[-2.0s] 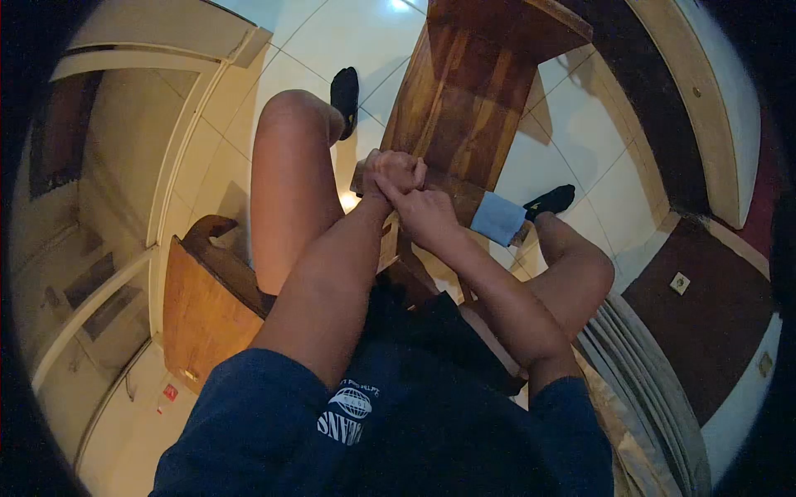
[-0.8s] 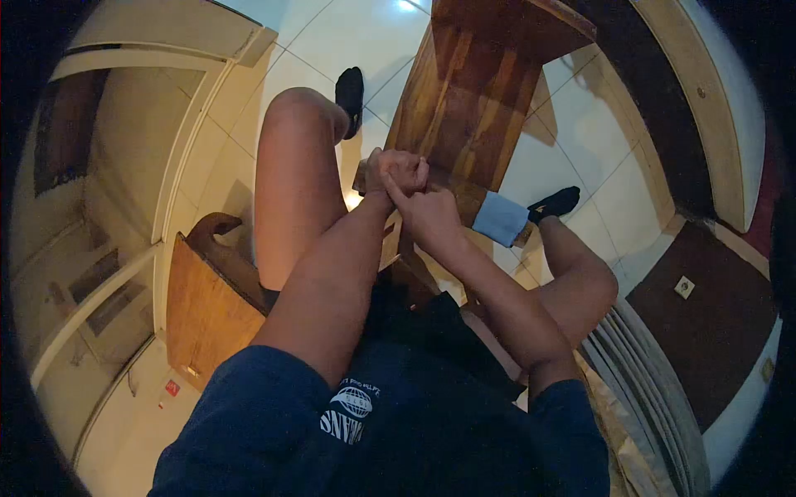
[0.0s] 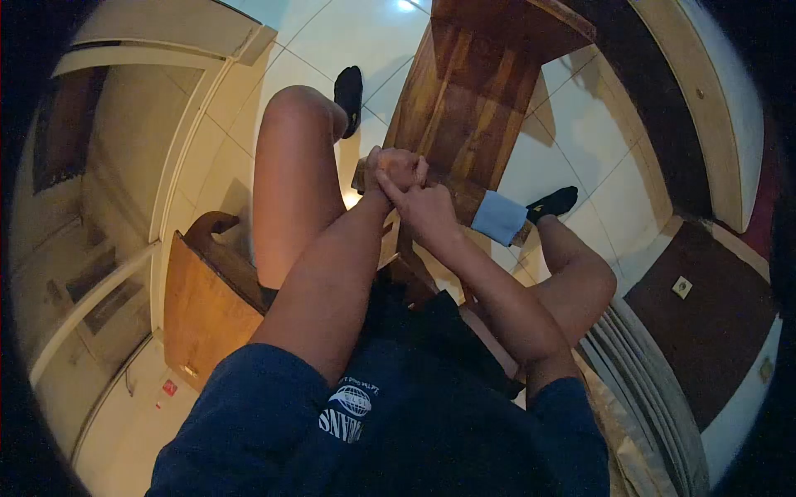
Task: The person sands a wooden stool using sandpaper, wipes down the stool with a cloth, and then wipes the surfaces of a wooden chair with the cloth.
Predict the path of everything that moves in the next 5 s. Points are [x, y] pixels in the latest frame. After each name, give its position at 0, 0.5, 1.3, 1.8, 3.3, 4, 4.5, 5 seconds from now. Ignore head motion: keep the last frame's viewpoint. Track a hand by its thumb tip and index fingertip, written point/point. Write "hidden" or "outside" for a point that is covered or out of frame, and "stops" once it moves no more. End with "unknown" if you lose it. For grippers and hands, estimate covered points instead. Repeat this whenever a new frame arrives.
left hand: [421, 161]/[410, 170] [420, 161]/[412, 150] [423, 162]/[417, 115] [420, 164]/[412, 131] [424, 163]/[416, 123] [424, 160]/[412, 110] [423, 160]/[413, 111] [425, 165]/[414, 125]
right hand: [409, 203]/[378, 170] [407, 202]/[378, 170] [410, 206]/[381, 173] [407, 209]/[381, 173] [410, 207]/[380, 176] [411, 213]/[380, 187] [410, 214]/[389, 180] [408, 210]/[391, 172]

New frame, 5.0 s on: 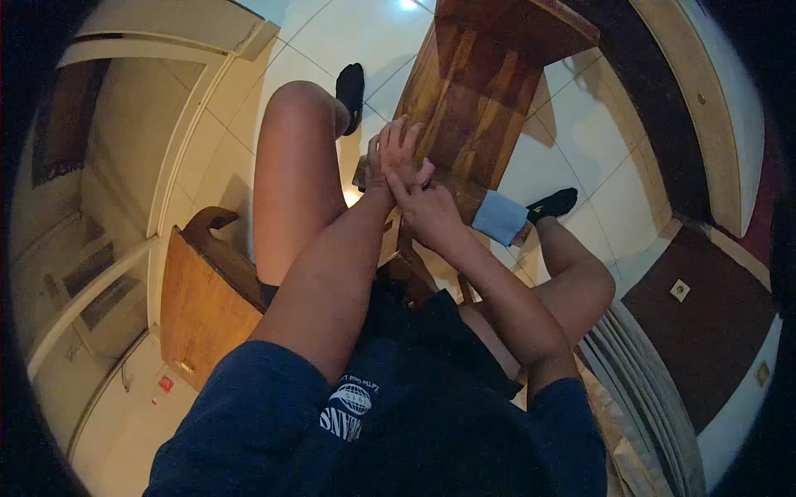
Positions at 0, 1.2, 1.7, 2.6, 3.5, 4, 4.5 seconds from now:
left hand: [427, 163]/[417, 123] [424, 158]/[416, 110] [426, 167]/[413, 156] [425, 163]/[418, 111] stops

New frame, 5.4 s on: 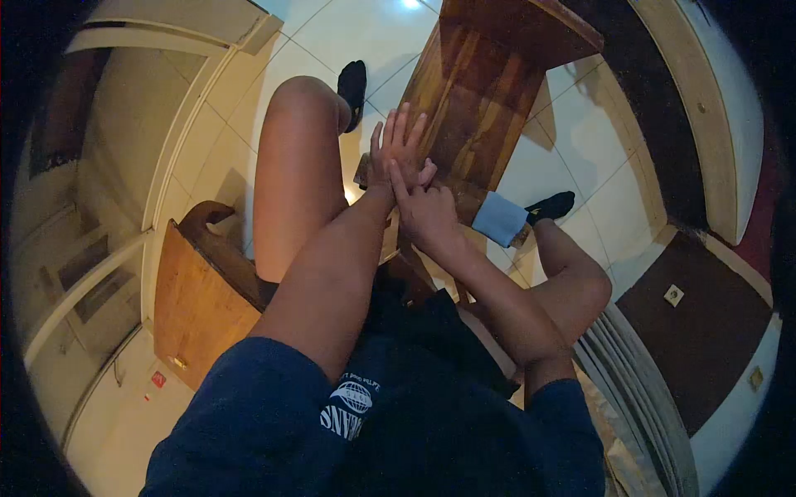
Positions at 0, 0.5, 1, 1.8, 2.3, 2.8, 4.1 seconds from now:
right hand: [412, 209]/[396, 163] [416, 204]/[406, 160] [404, 212]/[384, 170] [418, 209]/[414, 160] [418, 214]/[420, 162] [416, 212]/[410, 162] [414, 214]/[417, 158]

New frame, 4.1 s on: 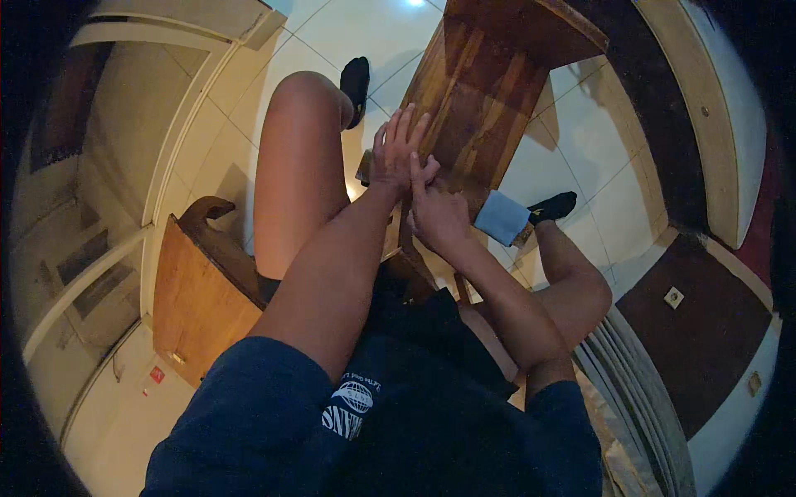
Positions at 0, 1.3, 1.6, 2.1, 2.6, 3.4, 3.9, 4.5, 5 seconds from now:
light blue cloth: [501, 217] [501, 217] [501, 217] [501, 217] [497, 213] [385, 167] [504, 208] hidden hidden
left hand: [430, 158]/[424, 113] [451, 163]/[429, 117] [441, 167]/[423, 144] [448, 169]/[440, 151] [503, 196]/[537, 174] [476, 89]/[439, 85] [434, 112]/[419, 98] [428, 143]/[415, 115] [426, 148]/[416, 121]
right hand: [416, 212]/[420, 156] [414, 235]/[411, 182] [425, 241]/[421, 196] [453, 285]/[470, 252] [470, 231]/[511, 197] [353, 185]/[378, 144] [485, 208]/[501, 197] [391, 158]/[391, 159] [423, 168]/[422, 173]

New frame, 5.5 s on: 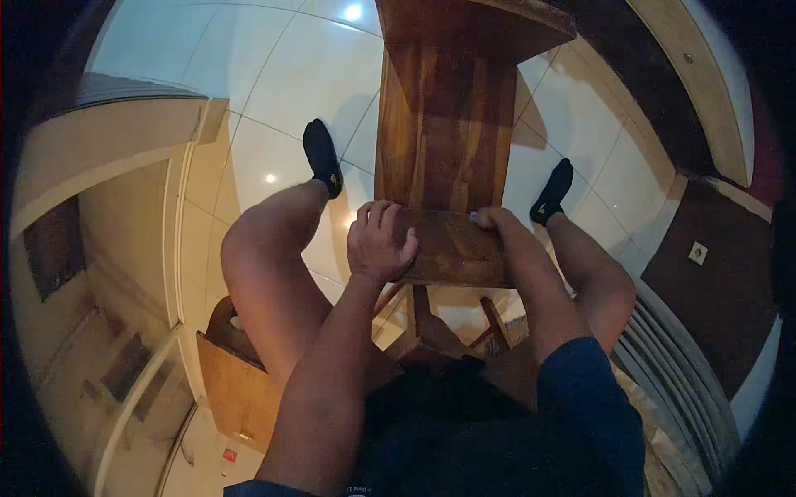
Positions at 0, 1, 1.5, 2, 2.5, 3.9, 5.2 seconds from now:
light blue cloth: [476, 217] [464, 200] [463, 175] [434, 223] [435, 214] [436, 225] [489, 235]
left hand: [409, 232]/[395, 206] [410, 232]/[396, 210] [409, 233]/[396, 214] [409, 233]/[398, 215] [409, 232]/[397, 213] [417, 231]/[388, 193] [436, 134]/[419, 99]
right hand: [438, 221]/[439, 218] [468, 187]/[472, 204] [466, 214]/[471, 203] [421, 228]/[415, 223] [415, 222]/[416, 216] [400, 234]/[404, 240] [481, 241]/[479, 241]

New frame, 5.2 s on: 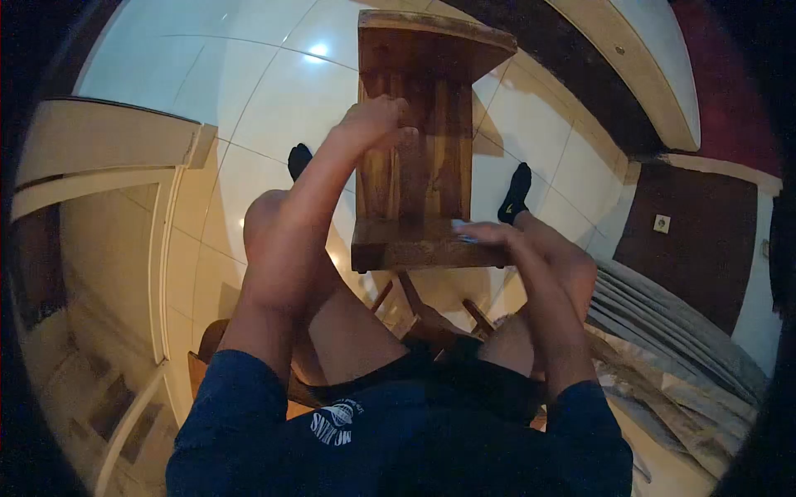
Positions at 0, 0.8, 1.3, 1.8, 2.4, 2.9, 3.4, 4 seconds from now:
light blue cloth: [464, 230] [442, 237] [441, 284] [467, 253] [478, 256] [449, 233] [482, 246] [483, 270]
left hand: [415, 132]/[400, 109] [397, 152]/[384, 135] [441, 257]/[430, 252] [432, 241]/[421, 222] [456, 265]/[459, 233] [411, 209]/[412, 204] [453, 241]/[450, 237] [446, 253]/[439, 236]
right hand: [458, 233]/[456, 237] [411, 249]/[403, 231] [466, 242]/[451, 241] [483, 247]/[476, 234] [478, 267]/[472, 250] [489, 233]/[489, 233] [512, 246]/[511, 224] [519, 256]/[516, 232]

